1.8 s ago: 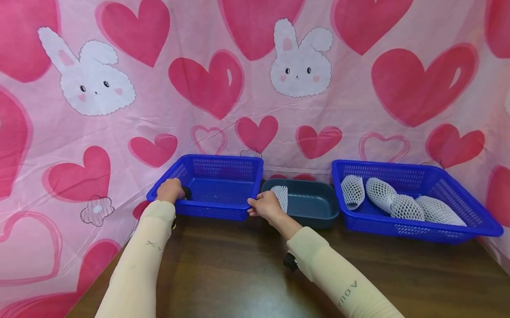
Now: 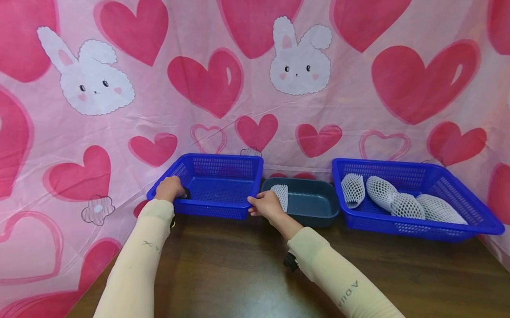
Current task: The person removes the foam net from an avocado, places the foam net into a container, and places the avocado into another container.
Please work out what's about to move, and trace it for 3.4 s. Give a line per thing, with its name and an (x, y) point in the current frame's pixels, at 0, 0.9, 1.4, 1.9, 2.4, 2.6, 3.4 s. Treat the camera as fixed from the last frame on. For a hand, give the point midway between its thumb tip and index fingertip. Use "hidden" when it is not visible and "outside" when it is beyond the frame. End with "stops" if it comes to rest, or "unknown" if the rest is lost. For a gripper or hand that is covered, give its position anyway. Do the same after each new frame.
left hand: (179, 193) (187, 182) (197, 174) (220, 177) (252, 185) (266, 191) (314, 210)
right hand: (252, 198) (267, 195) (281, 193) (303, 191) (325, 189) (333, 190) (368, 192)

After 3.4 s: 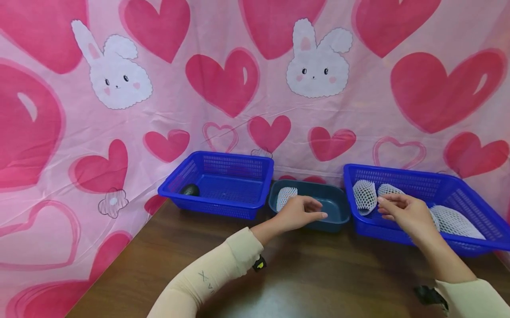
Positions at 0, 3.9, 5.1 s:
left hand: (326, 214) (361, 214) (360, 213)

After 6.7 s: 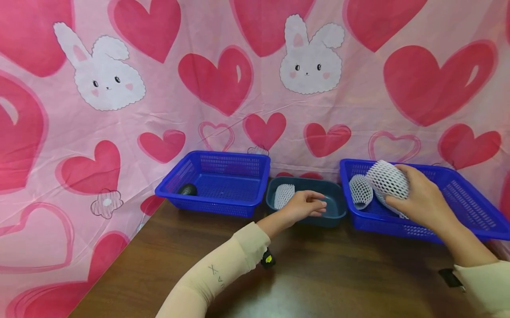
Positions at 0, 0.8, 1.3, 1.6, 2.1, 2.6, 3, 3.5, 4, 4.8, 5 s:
dark green avocado: (390, 181) (361, 198) (344, 211) (332, 221) (318, 231) (309, 240) stops
white foam net sleeve: (388, 181) (359, 197) (342, 211) (330, 220) (315, 230) (306, 240) (302, 241) (303, 240) stops
left hand: (328, 203) (310, 207) (298, 215) (294, 219) (289, 228) (285, 236) (285, 238) (286, 238) (289, 236) (296, 238) (297, 238)
right hand: (395, 183) (361, 200) (344, 214) (332, 223) (316, 233) (307, 243) (303, 244) (302, 243) (303, 243) stops

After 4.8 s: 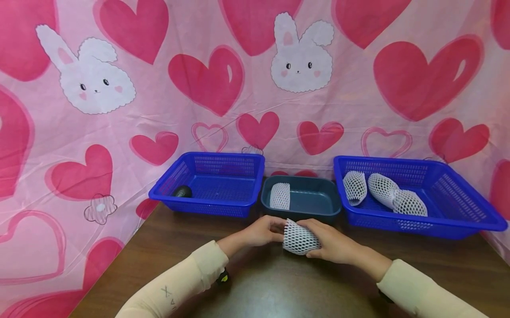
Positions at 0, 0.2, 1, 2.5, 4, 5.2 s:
dark green avocado: (302, 238) (302, 239) (302, 238) (299, 239) (288, 231) (277, 223)
white foam net sleeve: (301, 238) (301, 238) (302, 237) (307, 239) (315, 238) (322, 219)
left hand: (291, 236) (293, 237) (293, 238) (294, 241) (284, 231) (272, 223)
right hand: (302, 241) (302, 241) (304, 240) (313, 244) (324, 243) (334, 227)

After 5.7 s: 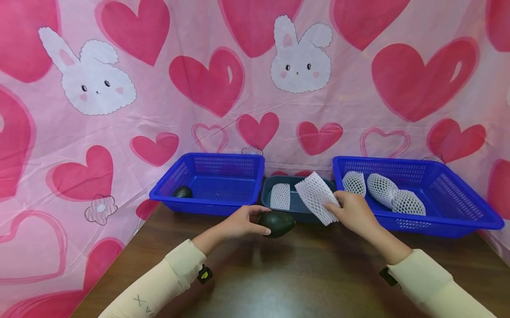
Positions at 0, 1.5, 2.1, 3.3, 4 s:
white foam net sleeve: (318, 198) (303, 189) (302, 193) (301, 196) (298, 196)
right hand: (330, 207) (311, 199) (311, 202) (311, 202) (306, 206)

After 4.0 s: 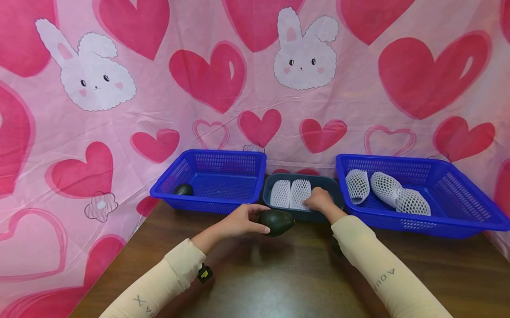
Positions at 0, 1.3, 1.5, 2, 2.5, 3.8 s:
dark green avocado: (277, 222) (276, 220) (275, 220) (264, 197) (239, 169) (199, 163)
left hand: (271, 222) (270, 221) (270, 219) (257, 199) (232, 172) (194, 165)
right hand: (308, 205) (310, 201) (310, 198) (306, 188) (286, 185) (254, 197)

